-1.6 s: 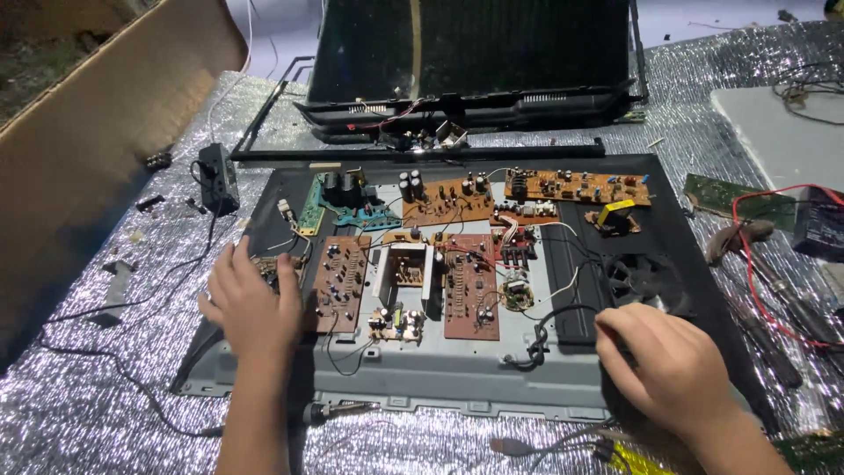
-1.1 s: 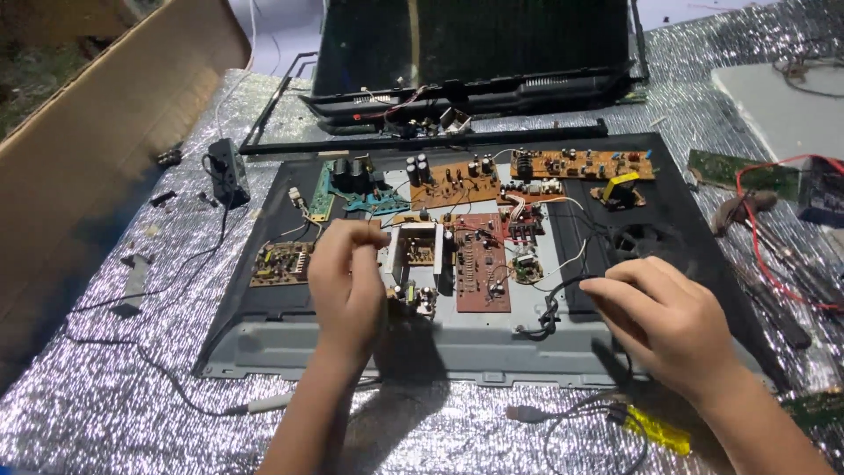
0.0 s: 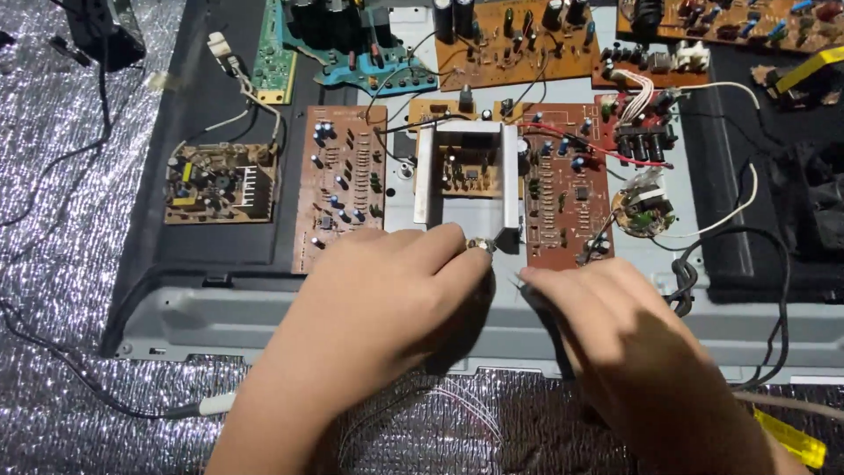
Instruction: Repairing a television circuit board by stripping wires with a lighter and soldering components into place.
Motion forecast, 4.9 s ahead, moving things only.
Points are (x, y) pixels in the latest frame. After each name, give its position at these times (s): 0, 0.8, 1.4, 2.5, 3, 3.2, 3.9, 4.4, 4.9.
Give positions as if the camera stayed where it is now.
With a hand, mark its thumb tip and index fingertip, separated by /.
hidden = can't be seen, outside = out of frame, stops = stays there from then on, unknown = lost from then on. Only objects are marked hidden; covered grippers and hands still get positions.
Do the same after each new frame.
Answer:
small circuit board with yellow transformer: (477, 247) (474, 270) (461, 294) (448, 288) (456, 257) (462, 261) (447, 283) (463, 286) (463, 286)
thin metal tweezers: (526, 289) (521, 308) (517, 317) (515, 321) (560, 309) hidden hidden hidden hidden
left hand: (455, 306)/(461, 267) (427, 314)/(466, 278) (425, 292)/(440, 270) (414, 268)/(430, 246) (444, 313)/(463, 265) (448, 313)/(458, 281) (429, 265)/(381, 254) (403, 239)/(391, 245) (421, 255)/(430, 194)
right hand: (549, 320)/(529, 270) (536, 333)/(531, 309) (543, 342)/(532, 318) (540, 344)/(533, 329) (572, 334)/(579, 320) (578, 312)/(580, 293) (524, 322)/(523, 312) (519, 324)/(512, 314) (520, 322)/(511, 311)

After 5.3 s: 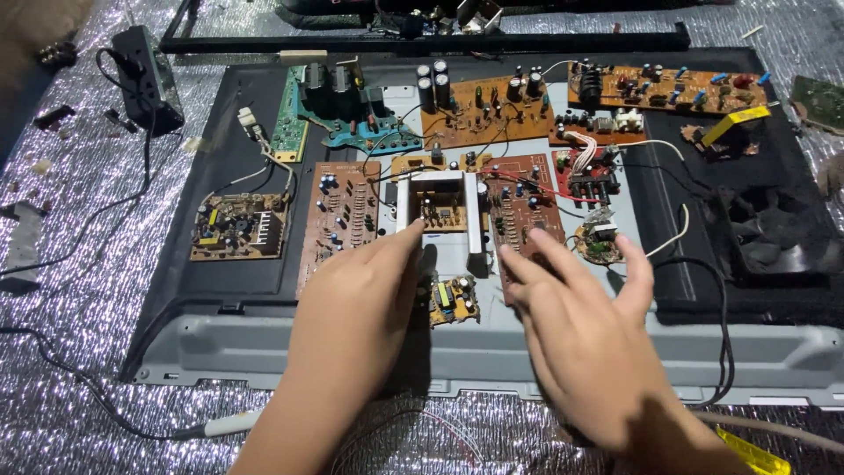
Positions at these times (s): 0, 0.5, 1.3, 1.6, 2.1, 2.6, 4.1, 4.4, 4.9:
small circuit board with yellow transformer: (448, 300) (448, 300) (448, 300) (448, 300) (448, 300) (448, 300) (432, 306) stops
thin metal tweezers: hidden hidden hidden hidden hidden hidden (511, 333) (503, 322) (481, 334)
left hand: (411, 278)/(412, 225) (410, 274)/(412, 228) (419, 288)/(414, 244) (409, 295)/(411, 245) (402, 294)/(410, 236) (415, 290)/(416, 244) (414, 310)/(383, 312) (410, 307)/(387, 307) (420, 300)/(397, 293)
right hand: (523, 314)/(512, 296) (536, 319)/(519, 299) (532, 331)/(518, 300) (534, 327)/(519, 292) (536, 330)/(524, 303) (533, 333)/(522, 302) (527, 337)/(520, 322) (521, 338)/(511, 322) (497, 350)/(483, 330)

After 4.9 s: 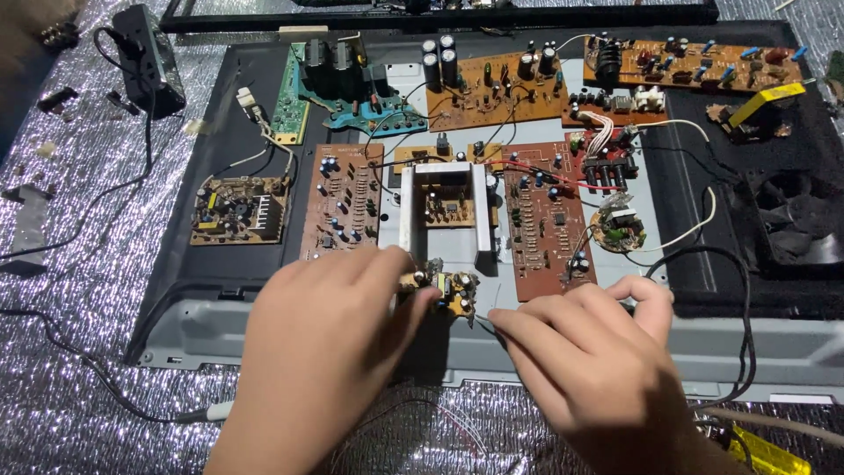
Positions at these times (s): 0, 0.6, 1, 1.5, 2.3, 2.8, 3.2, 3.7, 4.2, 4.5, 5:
small circuit board with yellow transformer: (442, 292) (457, 290) (456, 291) (461, 291) (492, 327) (488, 308) (495, 308) (495, 309) (490, 308) (493, 312) (481, 335)
yellow lighter: (762, 451) (762, 451) (762, 451) (762, 451) (762, 451) (743, 438) (730, 430) (818, 411) (802, 432) outside (626, 422)
translucent hot glue stick: (778, 425) (778, 425) (778, 425) (778, 425) (778, 425) (778, 425) (778, 425) (767, 401) (751, 397) outside (581, 363)
left hand: (426, 292)/(401, 285) (430, 313)/(425, 279) (421, 326)/(423, 276) (431, 322)/(425, 271) (445, 281)/(438, 308) (472, 294)/(453, 314) (483, 297)/(464, 322) (493, 302)/(468, 328) (501, 312)/(470, 323) (491, 310)/(464, 324) (603, 424)/(632, 374)
right hand: (507, 344)/(492, 323) (509, 339)/(497, 321) (513, 336)/(498, 311) (525, 337)/(512, 317) outside (707, 473)/(692, 443) (750, 474)/(753, 422) (802, 439)/outside (783, 445)/(800, 399) outside (640, 453)/(603, 404)

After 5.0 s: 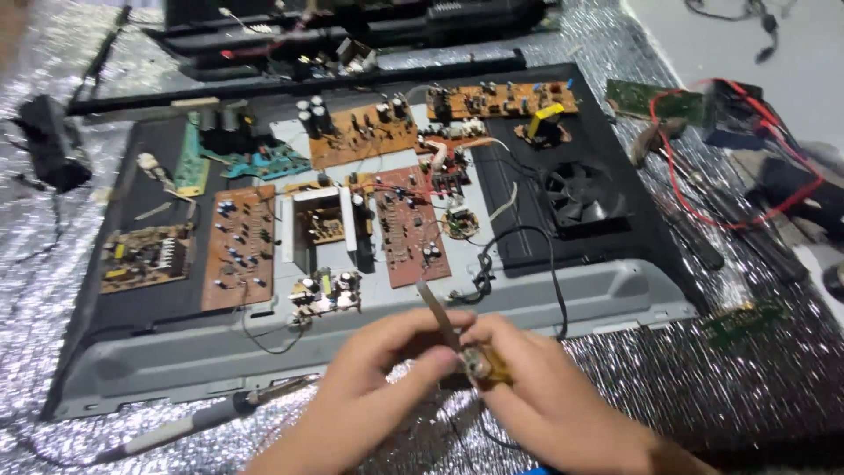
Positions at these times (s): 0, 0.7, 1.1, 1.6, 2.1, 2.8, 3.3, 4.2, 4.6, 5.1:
yellow lighter: (485, 365) (541, 303) (542, 275) (530, 287) (542, 281) (525, 277) (533, 281) (553, 303) (571, 299) (574, 296)
translucent hot glue stick: (446, 326) (492, 274) (467, 289) (463, 278) (446, 311) hidden hidden (466, 310) (466, 315) (478, 317)
left hand: (439, 353)/(463, 317) (473, 289)/(481, 311) (452, 288)/(434, 332) (451, 288)/(445, 321) (435, 270)/(442, 334) (469, 306)/(422, 343) (457, 296)/(435, 340) (483, 307)/(449, 329) (487, 301)/(453, 327) (496, 299)/(459, 320)
right hand: (495, 385)/(464, 354) (516, 297)/(503, 271) (510, 279)/(499, 251) (500, 291)/(489, 262) (519, 296)/(500, 270) (517, 298)/(497, 268) (532, 292)/(497, 282) (515, 318)/(499, 294) (518, 314)/(506, 298) (520, 314)/(509, 305)

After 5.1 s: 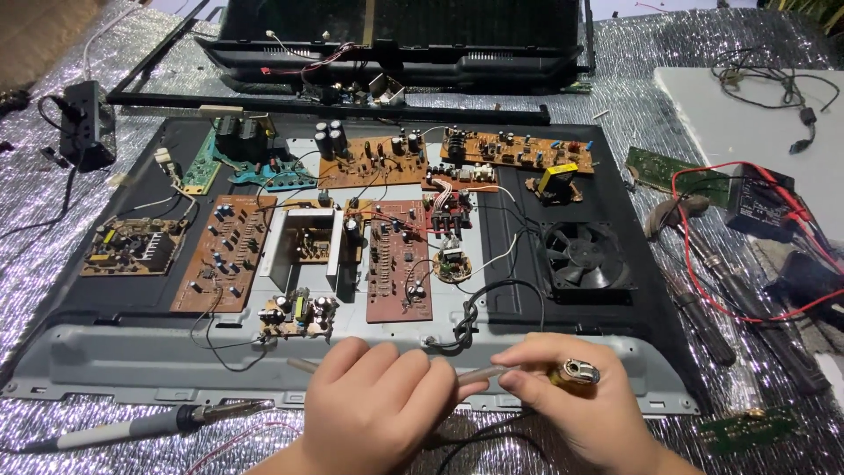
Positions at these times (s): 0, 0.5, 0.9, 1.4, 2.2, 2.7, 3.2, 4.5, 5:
yellow lighter: (574, 376) (549, 356) (536, 359) (530, 369) (527, 384) (522, 365) (523, 365) (521, 351) (518, 350)
translucent hot glue stick: (460, 379) (460, 365) (450, 352) (452, 361) (445, 346) (442, 341) stops
left hand: (480, 367)/(433, 383) (459, 364)/(447, 338) (435, 365)/(450, 310) (448, 369)/(452, 309) (434, 361)/(443, 297) (435, 353)/(436, 298) (436, 354)/(435, 299) (438, 348)/(432, 294) (434, 346)/(433, 293)
right hand: (509, 384)/(499, 371) (523, 370)/(489, 357) (542, 353)/(509, 378) (542, 358)/(515, 386) (524, 400)/(513, 363) (526, 373)/(518, 348) (526, 369)/(518, 352) (524, 357)/(515, 345) (522, 358)/(516, 347)

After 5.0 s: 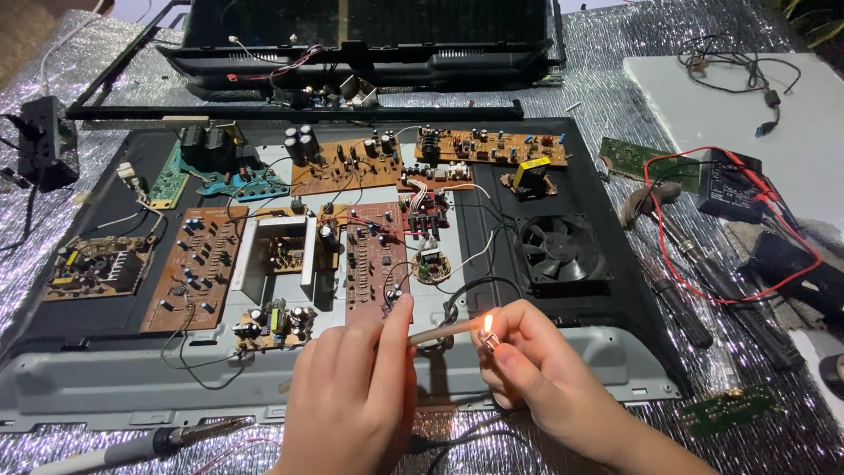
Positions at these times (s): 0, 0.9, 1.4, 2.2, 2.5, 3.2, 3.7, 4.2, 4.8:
yellow lighter: (493, 348) (490, 340) (487, 342) (485, 343) (483, 344) (483, 345) (486, 343) (493, 334) (533, 323)
left hand: (409, 349)/(404, 297) (397, 359)/(408, 300) (390, 360)/(406, 299) (389, 355)/(400, 296) (390, 354)/(395, 291) (385, 352)/(392, 290) (384, 354)/(391, 290) (379, 355)/(391, 292) (371, 352)/(390, 290)
right hand: (498, 355)/(492, 345) (497, 344)/(492, 340) (492, 350)/(487, 342) (490, 353)/(482, 342) (489, 353)/(484, 345) (490, 356)/(483, 344) (493, 354)/(486, 342) (500, 347)/(490, 331) (517, 345)/(518, 315)

